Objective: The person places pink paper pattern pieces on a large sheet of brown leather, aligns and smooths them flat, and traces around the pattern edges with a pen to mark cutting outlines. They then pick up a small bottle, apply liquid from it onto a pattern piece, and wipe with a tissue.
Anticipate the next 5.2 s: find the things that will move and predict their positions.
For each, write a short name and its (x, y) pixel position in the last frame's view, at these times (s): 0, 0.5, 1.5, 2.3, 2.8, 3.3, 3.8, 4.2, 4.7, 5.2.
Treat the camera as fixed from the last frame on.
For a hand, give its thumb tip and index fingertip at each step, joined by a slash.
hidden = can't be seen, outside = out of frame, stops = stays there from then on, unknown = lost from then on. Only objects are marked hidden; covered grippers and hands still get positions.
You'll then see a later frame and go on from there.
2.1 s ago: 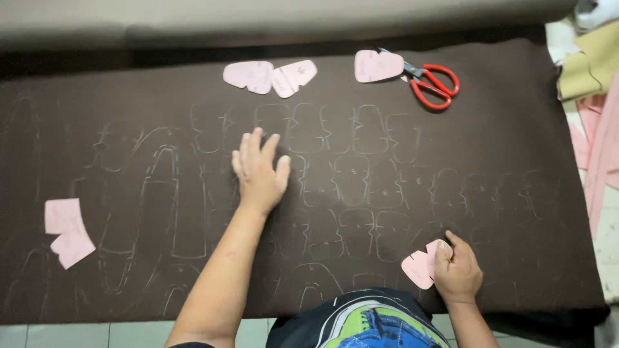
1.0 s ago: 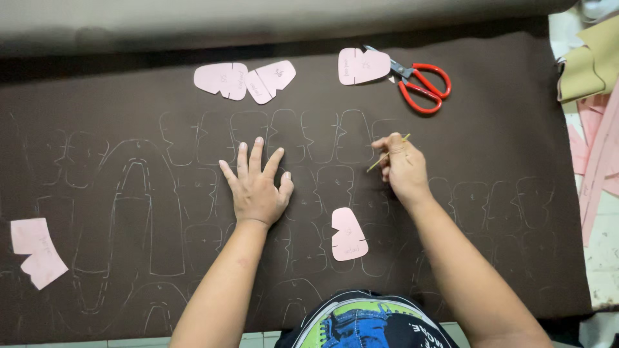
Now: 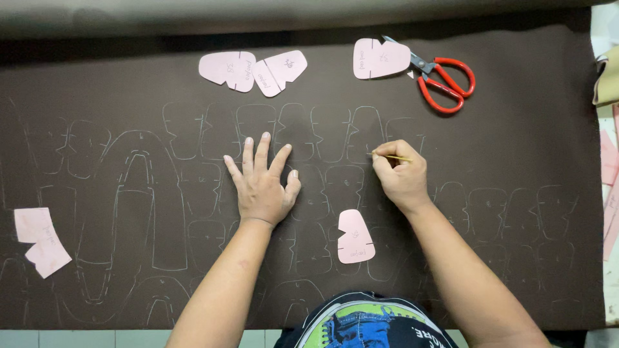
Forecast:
thin yellow pen: (390, 157) (355, 124) (316, 143) (287, 129) (277, 122) (235, 117) (240, 118) (237, 131) (238, 126) (199, 108)
left hand: (294, 174)/(287, 146) (295, 174)/(287, 146) (295, 175)/(272, 146) (288, 173)/(279, 161) (288, 173)/(278, 168) (290, 173)/(279, 162) (291, 173)/(280, 162) (290, 170)/(280, 162) (291, 172)/(282, 165) (290, 171)/(284, 165)
right hand: (376, 155)/(377, 153) (340, 120)/(340, 117) (302, 145)/(302, 141) (278, 130)/(275, 125) (267, 122)/(266, 118) (227, 119)/(223, 113) (233, 122)/(229, 116) (233, 136)/(228, 131) (233, 131)/(228, 129) (188, 111)/(184, 104)

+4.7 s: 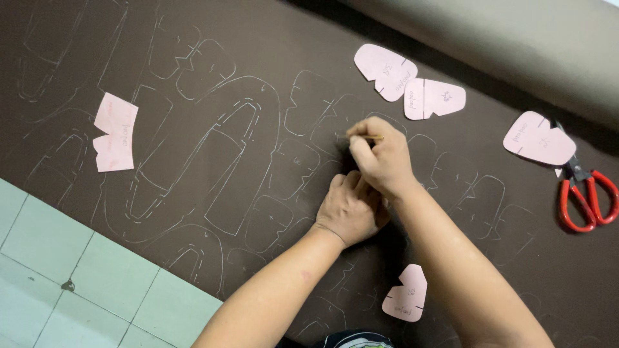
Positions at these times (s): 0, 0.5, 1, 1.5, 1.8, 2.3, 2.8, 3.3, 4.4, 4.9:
thin yellow pen: (365, 136) (340, 100) (357, 105) (402, 213) (428, 273) outside outside hidden (73, 263) outside
left hand: (384, 205)/(379, 193) (383, 203)/(378, 193) (382, 202)/(380, 185) (382, 209)/(385, 171) (381, 206)/(383, 169) (387, 217)/(390, 176) (325, 342)/(330, 314) outside/(334, 315) (4, 323)/(28, 289) outside
right hand: (356, 138)/(352, 132) (328, 97)/(327, 87) (349, 101)/(344, 98) (470, 326)/(480, 311) outside/(476, 347) outside outside outside (82, 265)/(79, 256) outside

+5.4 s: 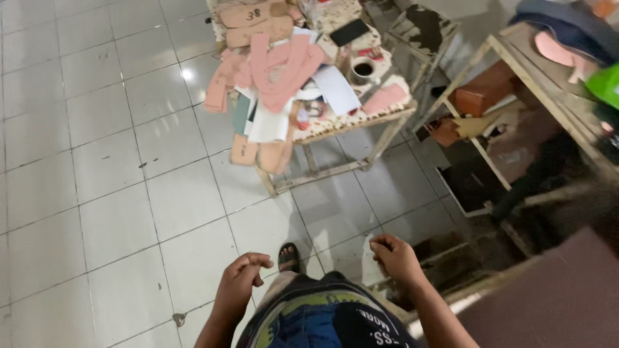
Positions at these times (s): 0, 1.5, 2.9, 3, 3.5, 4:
small bottle with red label: (303, 119) (318, 101) (317, 245) (334, 259) outside outside
white tissue cloth: hidden (324, 56) (372, 282) (384, 317) outside outside
left hand: (257, 264)/(268, 259) (312, 109)/(310, 104) (322, 257)/(340, 253) (336, 278)/(344, 272) outside outside
right hand: (371, 241)/(370, 243) (337, 57)/(335, 55) (433, 294)/(405, 273) (439, 335)/(407, 313) outside outside

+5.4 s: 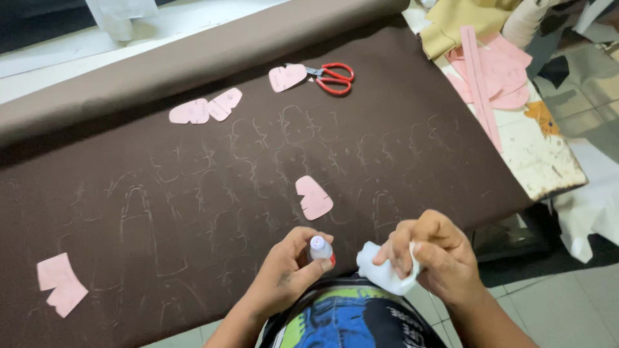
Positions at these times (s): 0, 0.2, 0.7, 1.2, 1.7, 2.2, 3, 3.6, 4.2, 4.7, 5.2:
small bottle with red label: (322, 252) (334, 243) (335, 211) (339, 215) (340, 223) (337, 229) (338, 227) (349, 225) (393, 199) (387, 204) (385, 214)
white tissue cloth: (389, 268) (408, 243) (391, 177) (370, 150) (369, 156) (377, 149) (367, 121) (388, 141) (423, 150) (389, 178) (395, 199)
left hand: (328, 263)/(327, 243) (347, 261)/(341, 236) (352, 220)/(336, 197) (354, 215)/(335, 206) (355, 223)/(336, 215) (350, 229)/(331, 219) (351, 227)/(332, 218) (361, 225)/(343, 216) (408, 208)/(392, 193) (405, 208)/(385, 193) (403, 219)/(381, 198)
right hand: (419, 244)/(424, 253) (419, 222)/(415, 215) (397, 139)/(388, 132) (378, 163)/(371, 155) (377, 153)/(379, 147) (405, 110)/(406, 104) (411, 111)/(407, 107) (410, 140)/(405, 128) (429, 148)/(425, 145) (384, 185)/(377, 183) (388, 198)/(376, 195)

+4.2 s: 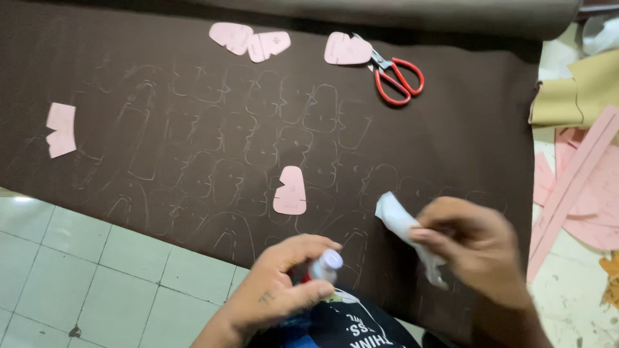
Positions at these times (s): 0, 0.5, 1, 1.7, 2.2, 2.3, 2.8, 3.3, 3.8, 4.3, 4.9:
thin yellow pen: hidden hidden hidden hidden hidden (313, 220) (324, 238) (327, 238) (277, 237) (272, 244) hidden
small bottle with red label: (323, 270) (311, 271) (300, 280) (318, 229) (317, 204) (320, 203) (326, 214) (327, 214) (285, 223) (284, 230) (286, 230)
white tissue cloth: (411, 235) (354, 236) (340, 264) (353, 238) (346, 221) (344, 224) (346, 239) (343, 239) (395, 196) (396, 187) (398, 178)
left hand: (324, 293)/(332, 260) (321, 291)/(323, 256) (307, 302)/(314, 258) (324, 244)/(327, 210) (321, 216)/(320, 189) (320, 218)/(321, 189) (311, 226)/(318, 204) (313, 226)/(318, 205) (292, 228)/(282, 209) (293, 237)/(281, 218) (295, 238)/(283, 217)
right hand: (420, 237)/(418, 230) (344, 239)/(339, 233) (335, 257)/(323, 247) (349, 216)/(342, 205) (346, 211)/(344, 202) (344, 216)/(340, 206) (337, 224)/(329, 220) (332, 226)/(324, 218) (382, 138)/(383, 132) (370, 128)/(370, 126) (376, 122)/(378, 118)

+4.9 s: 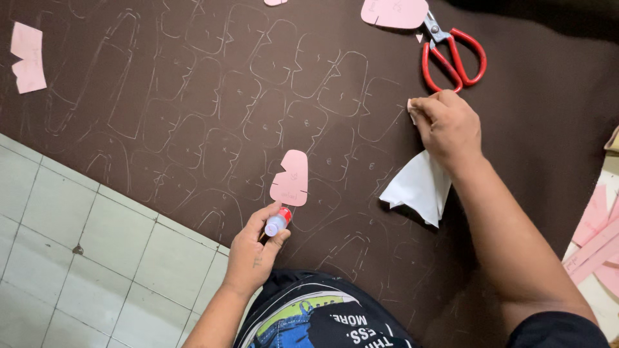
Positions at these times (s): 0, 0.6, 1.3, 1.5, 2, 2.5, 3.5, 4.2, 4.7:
thin yellow pen: hidden hidden hidden hidden (316, 260) (302, 283) (303, 327) (303, 323) (307, 338)
small bottle with red label: (279, 222) (279, 221) (280, 221) (281, 221) (339, 254) (330, 273) (340, 319) (334, 315) (334, 346)
white tissue cloth: (419, 184) (422, 177) (433, 152) (431, 157) (397, 176) (391, 188) (350, 227) (356, 223) (547, 315)
left hand: (288, 233)/(277, 206) (288, 233)/(279, 206) (292, 234)/(278, 203) (292, 232)/(280, 205) (351, 281)/(347, 233) (343, 305)/(339, 249) outside/(354, 291) outside/(339, 298) outside/(351, 328)
right hand: (409, 109)/(412, 106) (409, 114)/(409, 107) (455, 75)/(454, 76) (454, 106)/(445, 89) (383, 204)/(380, 191) (370, 224)/(367, 209) (363, 258)/(359, 231) (359, 272)/(353, 249) (611, 314)/outside

